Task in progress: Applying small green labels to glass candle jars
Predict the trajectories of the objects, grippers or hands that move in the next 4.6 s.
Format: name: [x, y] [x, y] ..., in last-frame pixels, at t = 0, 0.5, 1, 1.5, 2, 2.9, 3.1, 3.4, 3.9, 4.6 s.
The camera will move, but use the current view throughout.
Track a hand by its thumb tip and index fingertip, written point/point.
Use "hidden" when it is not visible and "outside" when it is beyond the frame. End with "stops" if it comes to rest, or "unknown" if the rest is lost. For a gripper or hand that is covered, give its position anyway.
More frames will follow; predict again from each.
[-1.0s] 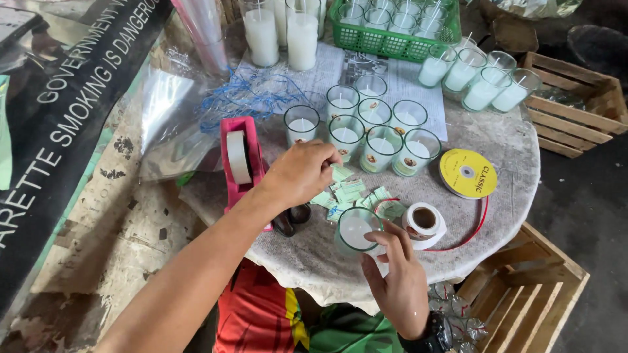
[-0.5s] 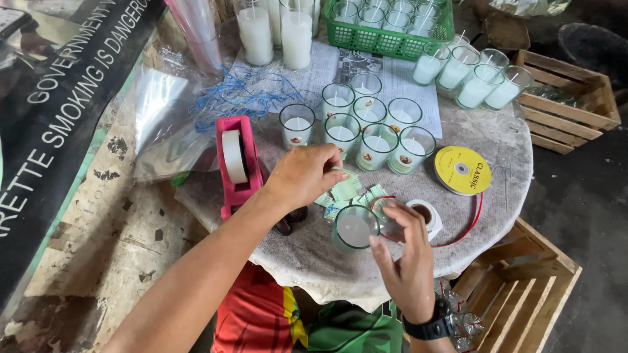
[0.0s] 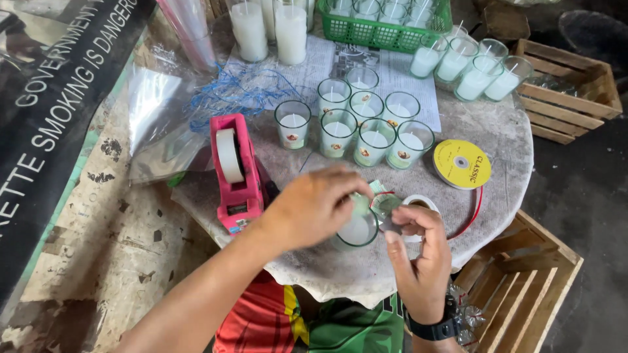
glass jar with white candle: [357, 227] [357, 227] [355, 257] [347, 262] [345, 265] [289, 251] [274, 236] [278, 232] [302, 261] [338, 273]
small green paper label: [353, 205] [382, 264] [333, 296] [340, 281] [344, 283] [284, 267] [267, 248] [271, 244] [297, 282] [335, 305]
left hand: [349, 199]/[368, 198] [366, 267]/[363, 270] [317, 290]/[329, 288] [336, 287]/[321, 248] [337, 287]/[319, 243] [227, 205]/[227, 209] [226, 197]/[213, 184] [230, 239]/[229, 248] [221, 293]/[224, 295] [315, 306]/[295, 301]
right hand: [393, 232]/[401, 213] [390, 279]/[398, 264] [372, 268]/[356, 219] [348, 283]/[360, 230] [344, 297]/[355, 229] [287, 282]/[288, 228] [268, 263]/[268, 212] [276, 253]/[283, 209] [297, 292]/[311, 227] [334, 315]/[354, 237]

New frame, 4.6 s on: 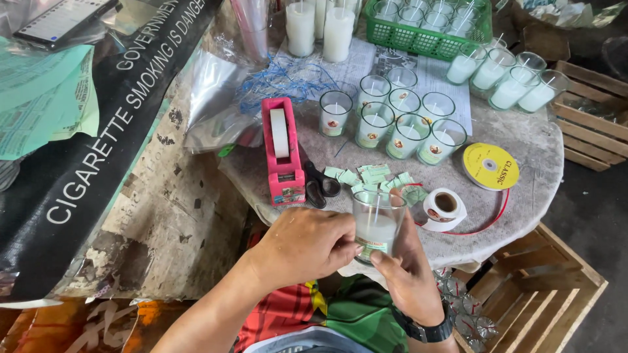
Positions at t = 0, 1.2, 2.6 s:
glass jar with white candle: [376, 226] [375, 219] [359, 218]
small green paper label: [372, 249] [371, 230] [359, 235]
left hand: [355, 246]/[338, 241] [349, 274]/[346, 210] [263, 190]/[264, 176]
right hand: [372, 253]/[392, 197] [376, 244]/[397, 199] [368, 237]/[361, 203]

